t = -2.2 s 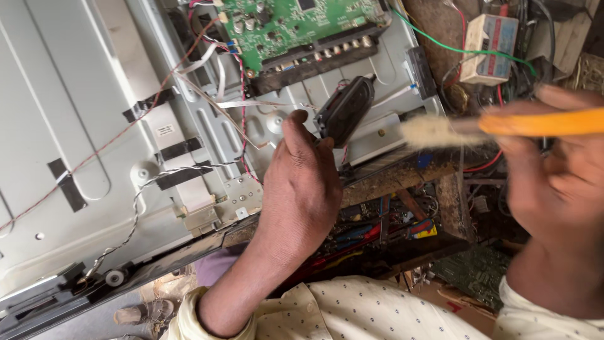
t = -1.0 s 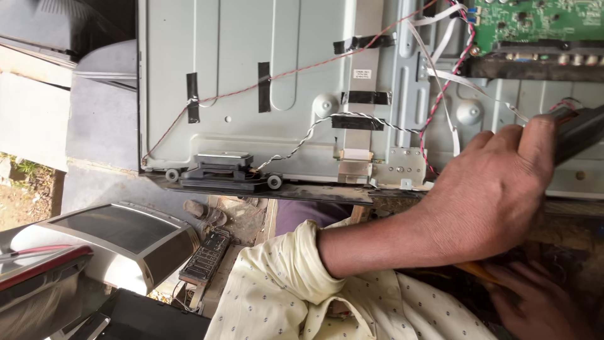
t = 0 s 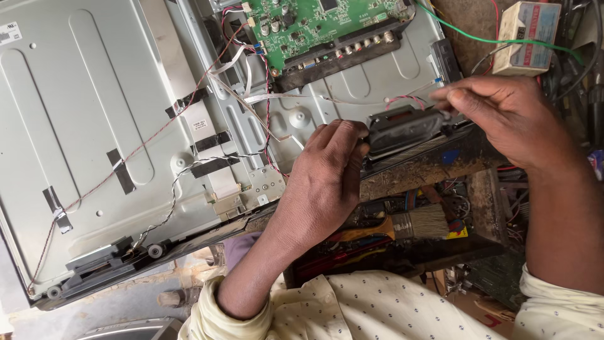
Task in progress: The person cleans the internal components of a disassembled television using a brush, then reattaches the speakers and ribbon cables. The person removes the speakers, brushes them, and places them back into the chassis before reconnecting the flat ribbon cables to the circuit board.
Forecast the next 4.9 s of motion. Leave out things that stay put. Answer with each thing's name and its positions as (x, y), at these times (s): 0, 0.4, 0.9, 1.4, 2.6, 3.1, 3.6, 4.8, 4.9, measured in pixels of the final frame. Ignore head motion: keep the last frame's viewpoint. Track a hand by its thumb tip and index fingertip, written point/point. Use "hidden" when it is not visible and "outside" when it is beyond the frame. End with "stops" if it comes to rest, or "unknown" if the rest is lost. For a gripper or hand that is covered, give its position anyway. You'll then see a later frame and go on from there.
black TV speaker: (406, 129) (410, 130) (416, 129) (415, 138) (413, 138) (414, 141) (411, 139) stops
left hand: (360, 150)/(362, 134) (365, 151)/(363, 142) (364, 158)/(377, 146) (365, 154)/(379, 147) (369, 157)/(364, 147) (371, 162)/(369, 160) (364, 157)/(364, 165) (355, 209)/(337, 156) (316, 227)/(273, 186)
right hand: (451, 101)/(437, 97) (454, 125)/(440, 111) (463, 118)/(455, 98) (462, 128)/(456, 112) (462, 125)/(456, 114) (457, 129)/(457, 119) (458, 127)/(455, 114) (448, 143)/(458, 119) (447, 139)/(461, 118)

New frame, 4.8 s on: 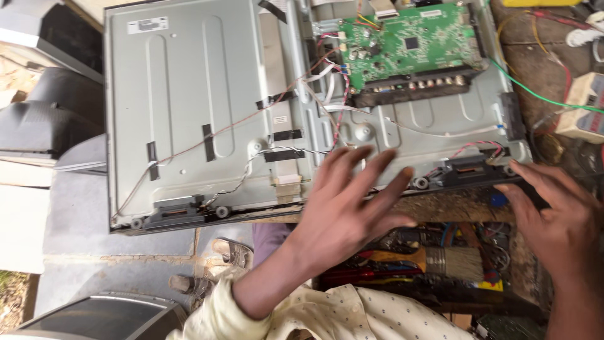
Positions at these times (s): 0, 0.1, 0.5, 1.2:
left hand: (408, 223)/(402, 170) (370, 231)/(345, 183) (99, 253)/(66, 254) (83, 236)/(132, 226)
right hand: (503, 187)/(517, 164) (503, 182)/(520, 163) (505, 181)/(527, 157) (491, 180)/(515, 160)

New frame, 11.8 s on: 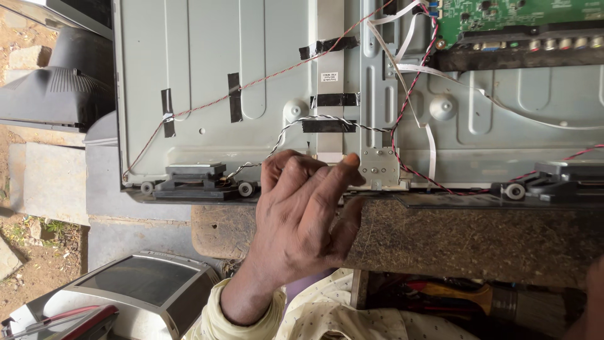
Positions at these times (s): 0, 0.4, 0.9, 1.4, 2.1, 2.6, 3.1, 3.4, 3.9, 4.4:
open flat-screen TV chassis: (363, 57) (367, 54) (371, 114) (373, 54) stops
small yellow screwdriver: hidden hidden hidden hidden hidden hidden hidden hidden (550, 300) (580, 319)
left hand: (357, 195)/(352, 152) (347, 200)/(345, 164) (358, 244)/(294, 208) outside (317, 294)/(247, 241) (393, 285)/(345, 253) (392, 269)/(348, 242) (392, 272)/(349, 246) (421, 290)/(404, 265) (484, 305)/(506, 292)

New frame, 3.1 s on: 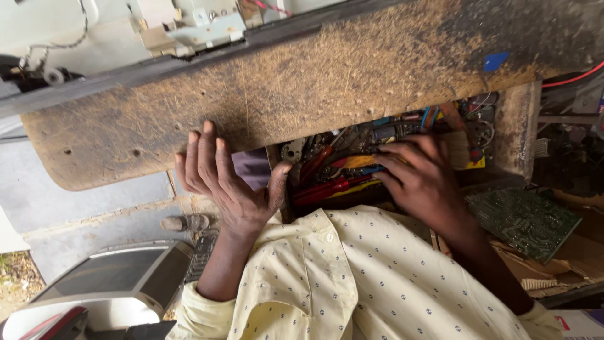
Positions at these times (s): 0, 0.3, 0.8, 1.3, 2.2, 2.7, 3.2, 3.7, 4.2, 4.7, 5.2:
small yellow screwdriver: hidden hidden (432, 142) (433, 127) (446, 57) (459, 41) (465, 41) (483, 42) stops
left hand: (287, 165)/(219, 142) (285, 167)/(220, 146) (309, 171)/(268, 139) (361, 160)/(374, 136) (358, 120)/(327, 130) (356, 115)/(329, 123) (356, 116)/(330, 122) (355, 114)/(328, 124) stops
right hand: (382, 172)/(384, 155) (392, 132)/(398, 113) (429, 149)/(443, 132) (447, 133)/(483, 82) (466, 69)/(462, 39) (479, 51)/(486, 10) (471, 68)/(493, 18) outside outside outside outside

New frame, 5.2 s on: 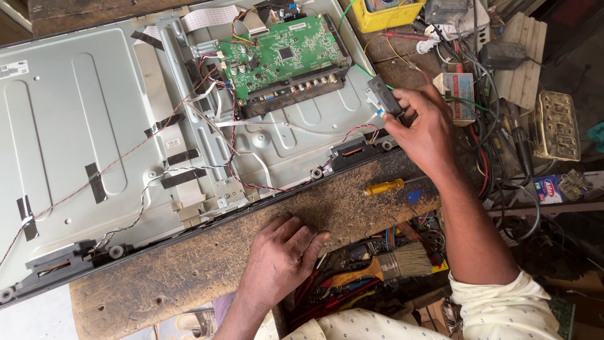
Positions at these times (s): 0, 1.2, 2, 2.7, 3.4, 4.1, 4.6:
black TV button module: (384, 97) (390, 97) (375, 171) (376, 183) (363, 173) (361, 179) (355, 176)
white flat ribbon cable with blue tip: (300, 127) (313, 126) (268, 155) (274, 150) (279, 149) stops
left hand: (325, 236)/(307, 245) (321, 235)/(306, 243) (353, 208)/(343, 180) (353, 213)/(348, 195) (345, 208)/(336, 217) (342, 208)/(326, 231) (340, 208)/(323, 232)
right hand: (389, 117)/(398, 94) (400, 118)/(405, 93) (375, 189)/(378, 171) (371, 196)/(378, 185) (368, 196)/(369, 179) (365, 199)/(367, 179) (365, 199)/(364, 178)

